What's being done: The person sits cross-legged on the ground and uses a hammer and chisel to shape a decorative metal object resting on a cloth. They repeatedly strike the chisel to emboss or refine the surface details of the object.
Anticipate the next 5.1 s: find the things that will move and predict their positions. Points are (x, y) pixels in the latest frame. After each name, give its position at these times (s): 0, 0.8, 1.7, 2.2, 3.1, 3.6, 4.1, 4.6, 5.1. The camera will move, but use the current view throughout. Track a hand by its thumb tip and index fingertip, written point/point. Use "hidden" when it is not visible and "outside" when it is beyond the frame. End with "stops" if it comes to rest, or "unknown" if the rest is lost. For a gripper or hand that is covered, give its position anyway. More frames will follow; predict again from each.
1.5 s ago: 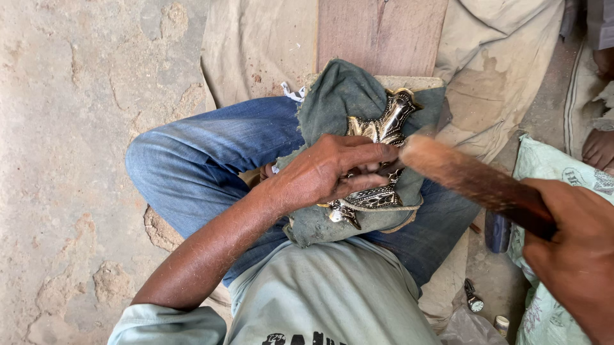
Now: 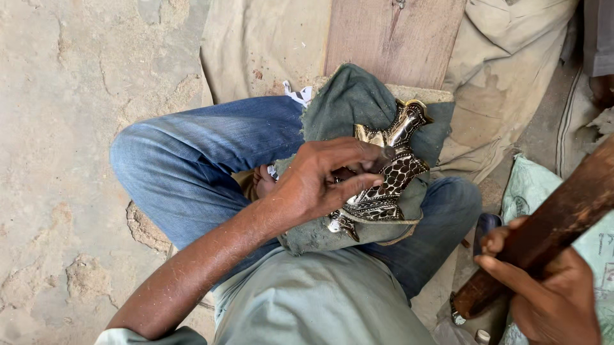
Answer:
wooden mallet stick: (547, 228) (602, 184) (564, 190) (553, 196) (522, 197) (565, 241) (569, 181) (573, 242) (559, 246)
metal chisel: (376, 160) (410, 169) (417, 175) (421, 174) (423, 173) (421, 172) (422, 169) (421, 167) (417, 172)
left hand: (378, 186)/(381, 160) (400, 193)/(417, 156) (402, 196)/(424, 162) (404, 193)/(424, 161) (402, 194)/(423, 160) (404, 193)/(422, 160) (402, 191)/(424, 155) (405, 189)/(424, 154) (402, 193)/(420, 158)
right hand: (492, 270)/(508, 236) (554, 238)/(564, 219) (539, 249)/(545, 223) (532, 245)/(539, 226) (526, 236)/(527, 218) (536, 228)/(559, 206) (534, 228)/(546, 215) (561, 222)/(570, 225) (550, 227)/(576, 227)

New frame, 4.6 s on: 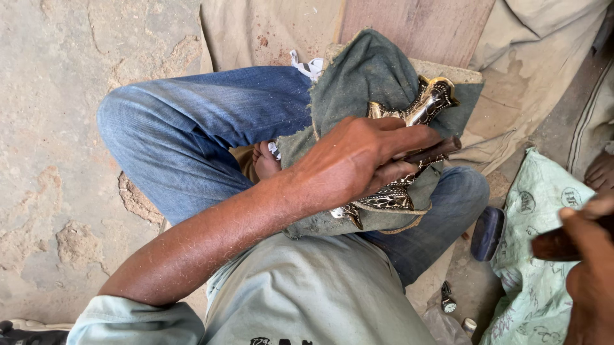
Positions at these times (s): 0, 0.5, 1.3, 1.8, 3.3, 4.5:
wooden mallet stick: (580, 241) (565, 244) (582, 190) (592, 203) (580, 254) hidden
metal chisel: (435, 151) (430, 156) (434, 148) (425, 147) (422, 152) (415, 250)
left hand: (415, 174)/(440, 137) (411, 178)/(434, 141) (424, 167)/(445, 130) (413, 171)/(434, 131) (405, 176)/(423, 138) (400, 256)/(426, 243)
right hand: (571, 220)/(580, 224) (559, 224)/(588, 226) (533, 238)/(559, 213) (527, 233)/(556, 212) (570, 231)/(584, 237) outside

